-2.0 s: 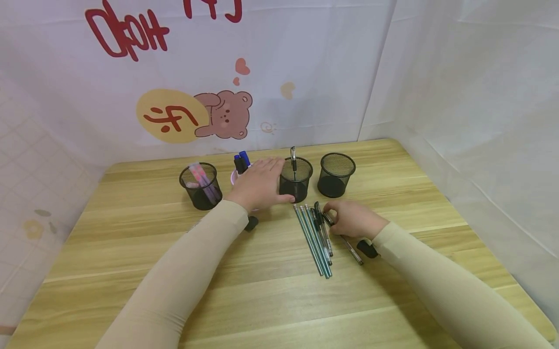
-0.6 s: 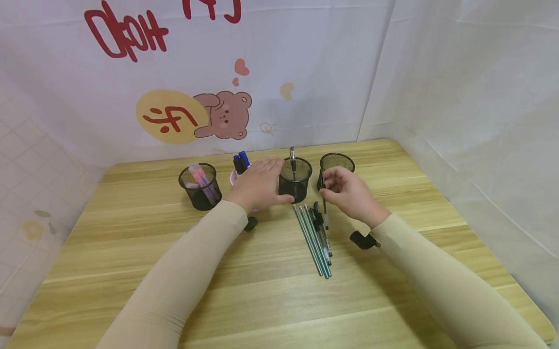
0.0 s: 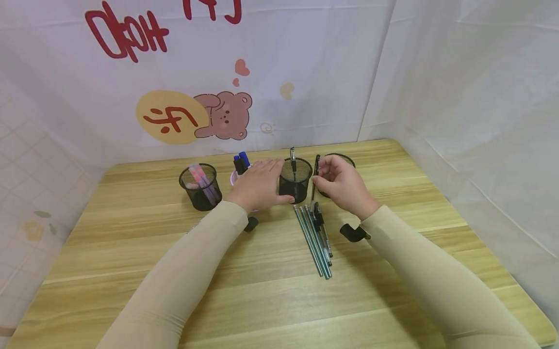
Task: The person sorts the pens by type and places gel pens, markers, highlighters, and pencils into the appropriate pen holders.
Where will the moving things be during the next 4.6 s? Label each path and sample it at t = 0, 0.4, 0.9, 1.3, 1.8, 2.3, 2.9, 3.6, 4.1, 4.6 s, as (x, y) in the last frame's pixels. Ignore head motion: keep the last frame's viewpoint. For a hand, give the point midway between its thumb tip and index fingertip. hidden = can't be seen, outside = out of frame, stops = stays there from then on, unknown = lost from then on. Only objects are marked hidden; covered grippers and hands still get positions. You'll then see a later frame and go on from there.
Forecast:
black-capped gel pen: (314, 183) (311, 174) (307, 165) (304, 158) (303, 153) (297, 165) (294, 175) (290, 171) stops
right hand: (316, 174) (313, 168) (310, 159) (308, 151) (306, 147) (300, 157) (299, 160) (310, 178) (318, 204) (318, 213)

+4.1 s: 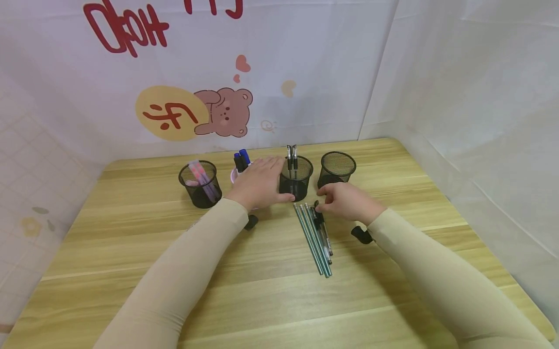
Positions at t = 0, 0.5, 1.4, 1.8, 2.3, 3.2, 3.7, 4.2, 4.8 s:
black-capped gel pen: (324, 229) (326, 231) (337, 231) (339, 230) (331, 213) (322, 191) (308, 190) (300, 179) (296, 159)
right hand: (318, 203) (318, 211) (324, 213) (325, 212) (320, 194) (319, 178) (306, 176) (298, 166) (295, 144)

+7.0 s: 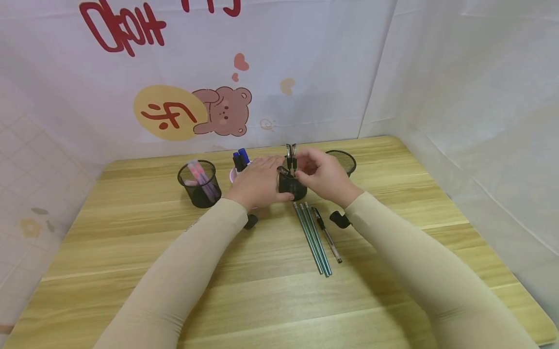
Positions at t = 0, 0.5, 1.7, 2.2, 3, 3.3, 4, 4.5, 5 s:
black-capped gel pen: (328, 236) (328, 236) (330, 233) (330, 233) (330, 233) (329, 230) (323, 221) (318, 213) (311, 200)
right hand: (296, 166) (308, 184) (316, 218) (315, 219) (315, 219) (314, 216) (311, 203) (307, 195) (305, 182)

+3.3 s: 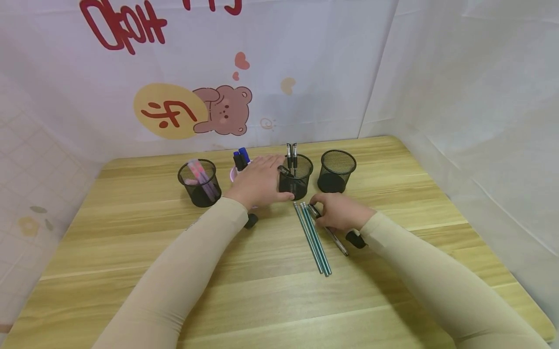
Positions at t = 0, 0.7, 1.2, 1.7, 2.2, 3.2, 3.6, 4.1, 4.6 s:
black-capped gel pen: (329, 230) (324, 221) (319, 213) (312, 200) (309, 184) (302, 161) (305, 145) (305, 149) (301, 160)
right hand: (315, 215) (311, 203) (308, 194) (306, 182) (305, 163) (303, 141) (309, 129) (310, 131) (305, 144)

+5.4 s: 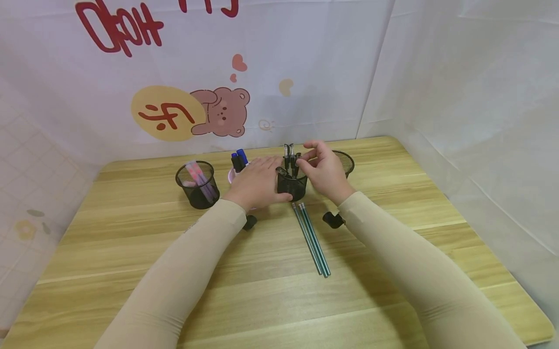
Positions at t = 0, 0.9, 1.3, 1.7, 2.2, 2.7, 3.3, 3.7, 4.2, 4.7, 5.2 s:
green pencil with eraser: (306, 239) (306, 239) (306, 239) (306, 239) (306, 239) (306, 239) (306, 239) (306, 239) (306, 239) (307, 238) (293, 239)
right hand: (301, 153) (332, 145) (339, 149) (338, 158) (334, 161) stops

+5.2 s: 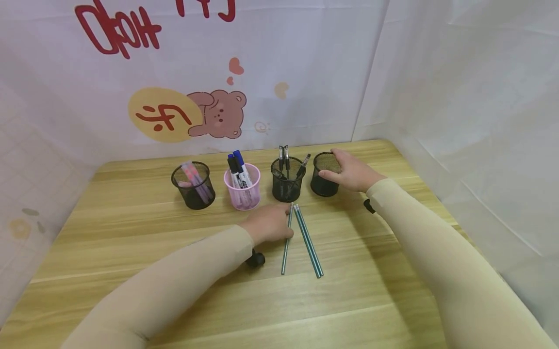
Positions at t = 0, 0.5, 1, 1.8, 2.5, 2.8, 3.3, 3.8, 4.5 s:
green pencil with eraser: (287, 239) (273, 237) (273, 232) (295, 197) (307, 174) (320, 153) (329, 138) (330, 145) (337, 167)
left hand: (291, 223) (282, 226) (283, 224) (300, 194) (314, 169) (323, 150) (333, 131) (334, 140) (335, 146)

